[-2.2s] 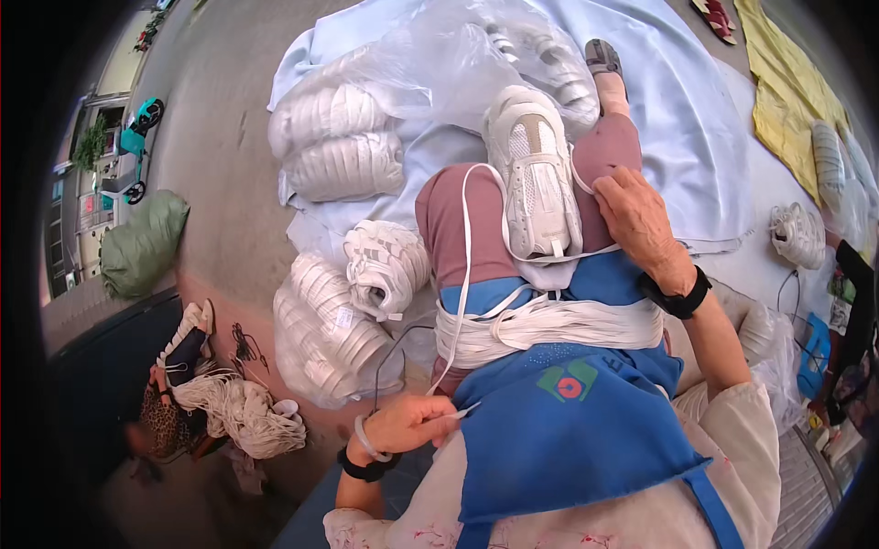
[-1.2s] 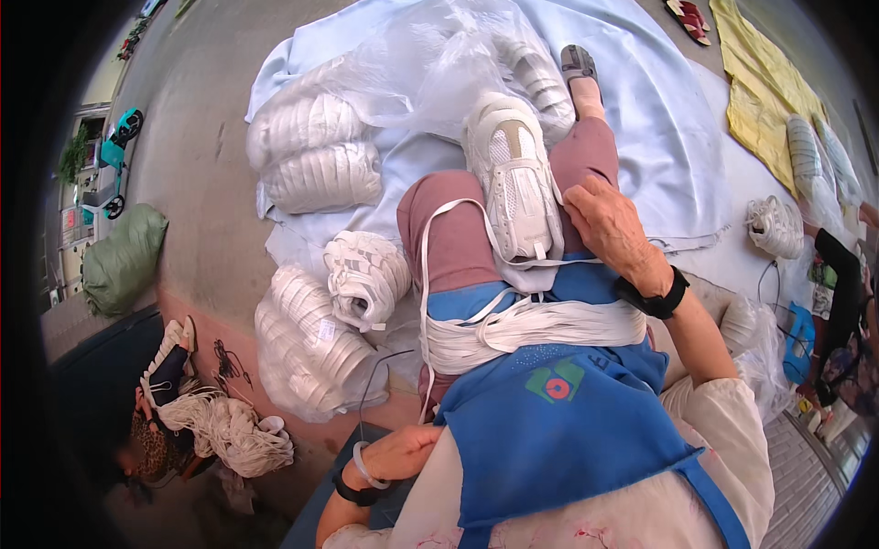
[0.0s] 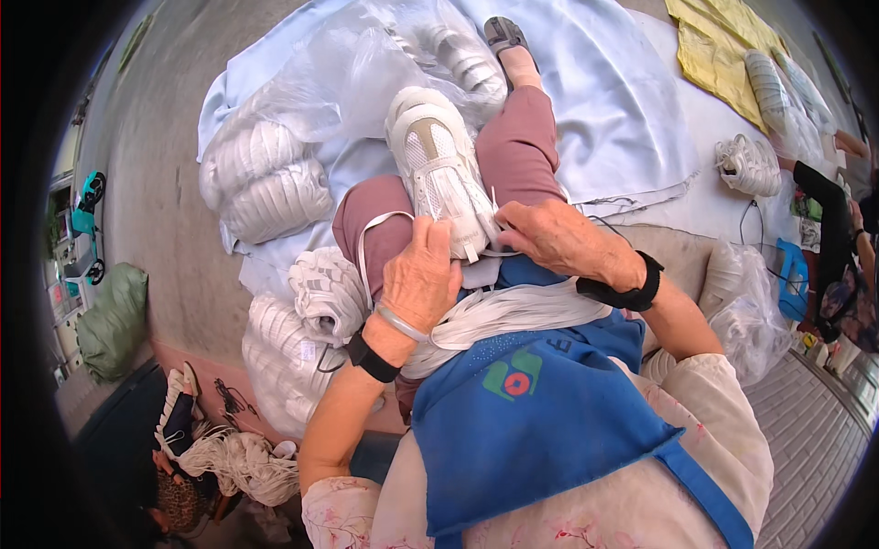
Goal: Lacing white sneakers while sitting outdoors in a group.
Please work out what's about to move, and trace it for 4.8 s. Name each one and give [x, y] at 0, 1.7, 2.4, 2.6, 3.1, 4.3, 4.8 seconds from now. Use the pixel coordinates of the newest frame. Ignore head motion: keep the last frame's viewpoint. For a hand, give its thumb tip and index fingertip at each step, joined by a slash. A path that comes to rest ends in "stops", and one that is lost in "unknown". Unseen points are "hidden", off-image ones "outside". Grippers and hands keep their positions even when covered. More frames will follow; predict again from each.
white flat shoelace: [391, 215] [438, 165] [435, 167] [422, 174] [423, 172] [431, 168] [430, 168]
left hand: [452, 260]/[448, 229] [433, 175]/[423, 185] [435, 175]/[424, 185] [429, 177]/[418, 187] stops
right hand: [509, 234]/[522, 224] [465, 162]/[470, 162] [461, 162]/[471, 165] [450, 169]/[459, 163] [459, 171]/[462, 164] [457, 166]/[463, 167] [456, 176]/[463, 168]

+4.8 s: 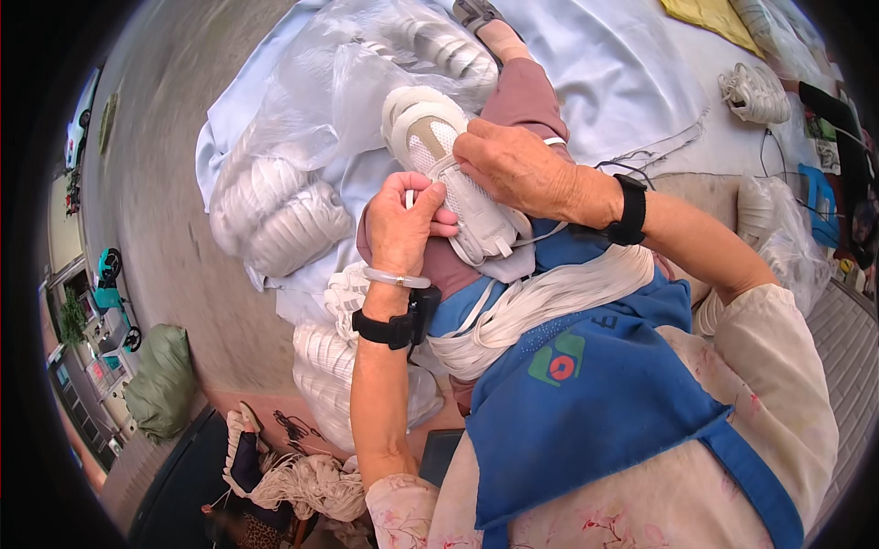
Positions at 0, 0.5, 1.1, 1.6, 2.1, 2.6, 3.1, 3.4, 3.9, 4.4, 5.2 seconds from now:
white flat shoelace: [439, 167] [449, 161] [516, 146] [479, 149] [429, 218] [305, 309] [298, 314] [317, 328] [401, 228] [408, 220] [433, 208]
left hand: [441, 182]/[432, 185] [436, 179]/[429, 173] [389, 205]/[394, 190] [413, 216]/[427, 215] [444, 228]/[456, 234] unknown
right hand: [469, 170]/[473, 161] [471, 149]/[471, 139] [439, 193]/[442, 186] [430, 217]/[435, 220] [429, 207]/[432, 216] [513, 160]/[510, 172] [504, 202]/[497, 198] [492, 163]/[484, 156] [453, 237]/[429, 201] [460, 234]/[449, 220] [813, 65]/[798, 48]

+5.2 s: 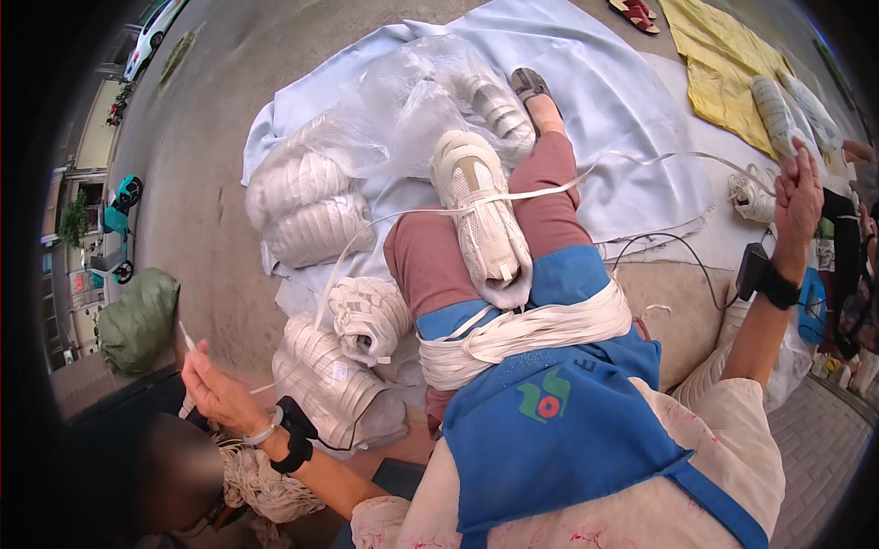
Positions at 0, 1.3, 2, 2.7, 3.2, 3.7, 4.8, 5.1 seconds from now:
left hand: [192, 363]/[197, 353] [459, 215]/[458, 232] [444, 219]/[434, 232] [451, 237]/[450, 235] [443, 219]/[448, 225] [452, 211]/[447, 214] [454, 213]/[444, 213] [480, 220]/[465, 221]
right hand: [792, 149]/[783, 136] [515, 217]/[509, 209] [536, 198]/[537, 195] [492, 207]/[489, 201] [507, 201]/[509, 203] [496, 203]/[499, 199] [501, 229]/[503, 214] [505, 230]/[504, 218]

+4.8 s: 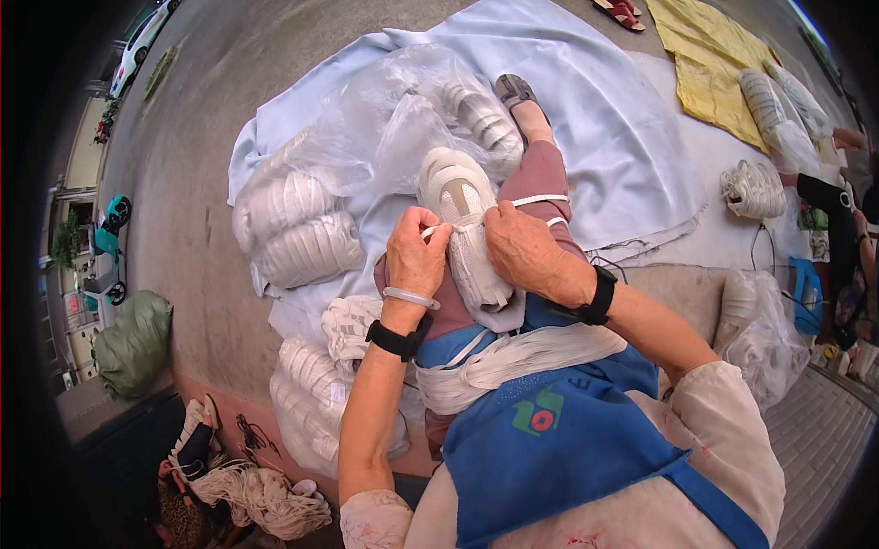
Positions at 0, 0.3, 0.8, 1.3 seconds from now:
white flat shoelace: [470, 221] [482, 220] [497, 215] [493, 220]
left hand: [446, 229]/[436, 229] [472, 236]/[457, 236] [482, 242]/[470, 238] [465, 244]/[461, 242]
right hand: [494, 243]/[497, 228] [499, 244]/[497, 231] [504, 248]/[502, 234] [528, 331]/[483, 330]

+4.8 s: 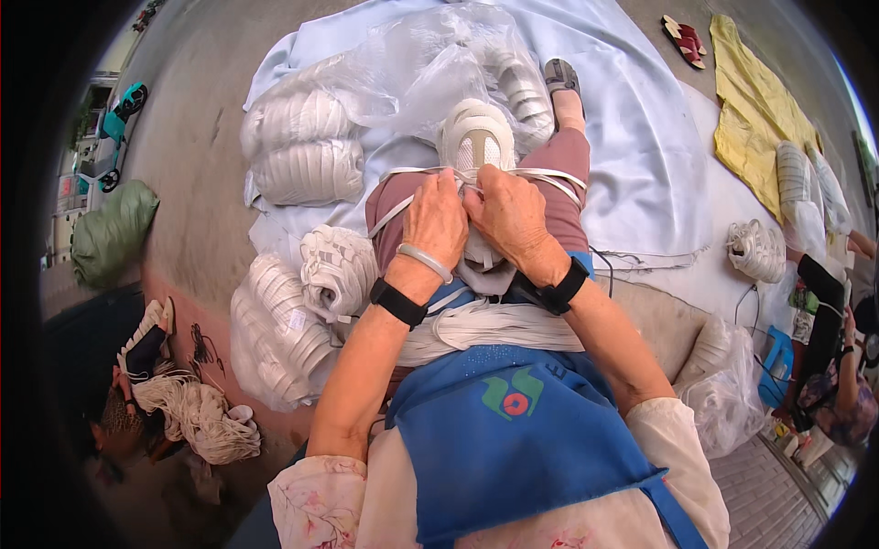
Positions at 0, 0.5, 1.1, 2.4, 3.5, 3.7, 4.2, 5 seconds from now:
white flat shoelace: [470, 177] [467, 182] [479, 183] [556, 201] [522, 177] [493, 178] [484, 172] [500, 189]
left hand: [453, 198]/[447, 173] [445, 193]/[458, 178] [448, 194]/[448, 173] [348, 509]/[395, 375] [380, 385]/[458, 355] [405, 328]/[464, 326] [452, 223]/[462, 234] [490, 283]/[485, 308]
right hand: [472, 193]/[487, 189] [472, 195]/[482, 189] [488, 216]/[498, 208] [789, 261]/[777, 277] [529, 210]/[534, 208] [508, 210]/[513, 201] [493, 190]/[500, 182] [491, 252]/[491, 266]

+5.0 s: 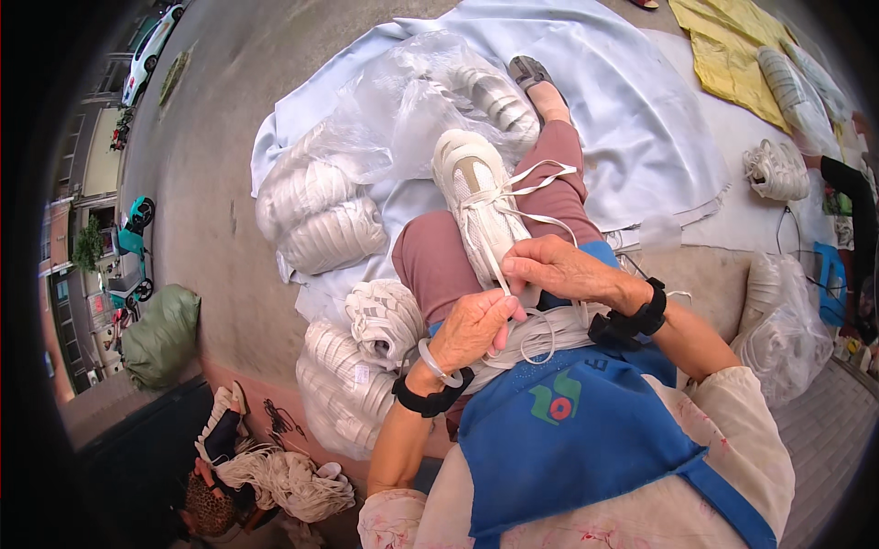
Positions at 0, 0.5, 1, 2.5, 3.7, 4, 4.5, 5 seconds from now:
white sneaker upper stack: [483, 210] [480, 192] [476, 198] [485, 206] stops
white flat shoelace: [497, 209] [506, 205] [500, 201] [493, 203] [494, 325] [525, 286] [616, 283] [608, 294]
left hand: [514, 299]/[519, 321] [479, 206]/[472, 202] [462, 193]/[461, 194] [493, 257]/[508, 257] [430, 271]/[449, 274] [379, 257]/[393, 256] [368, 260]/[380, 272] [387, 305]/[407, 285]
right hand: [506, 270]/[513, 281] [499, 259]/[510, 270] [503, 255]/[493, 258] [531, 221]/[534, 220] [619, 355]/[593, 348] [751, 184]/[733, 185] [825, 197]/[815, 182] [777, 183]/[769, 177]

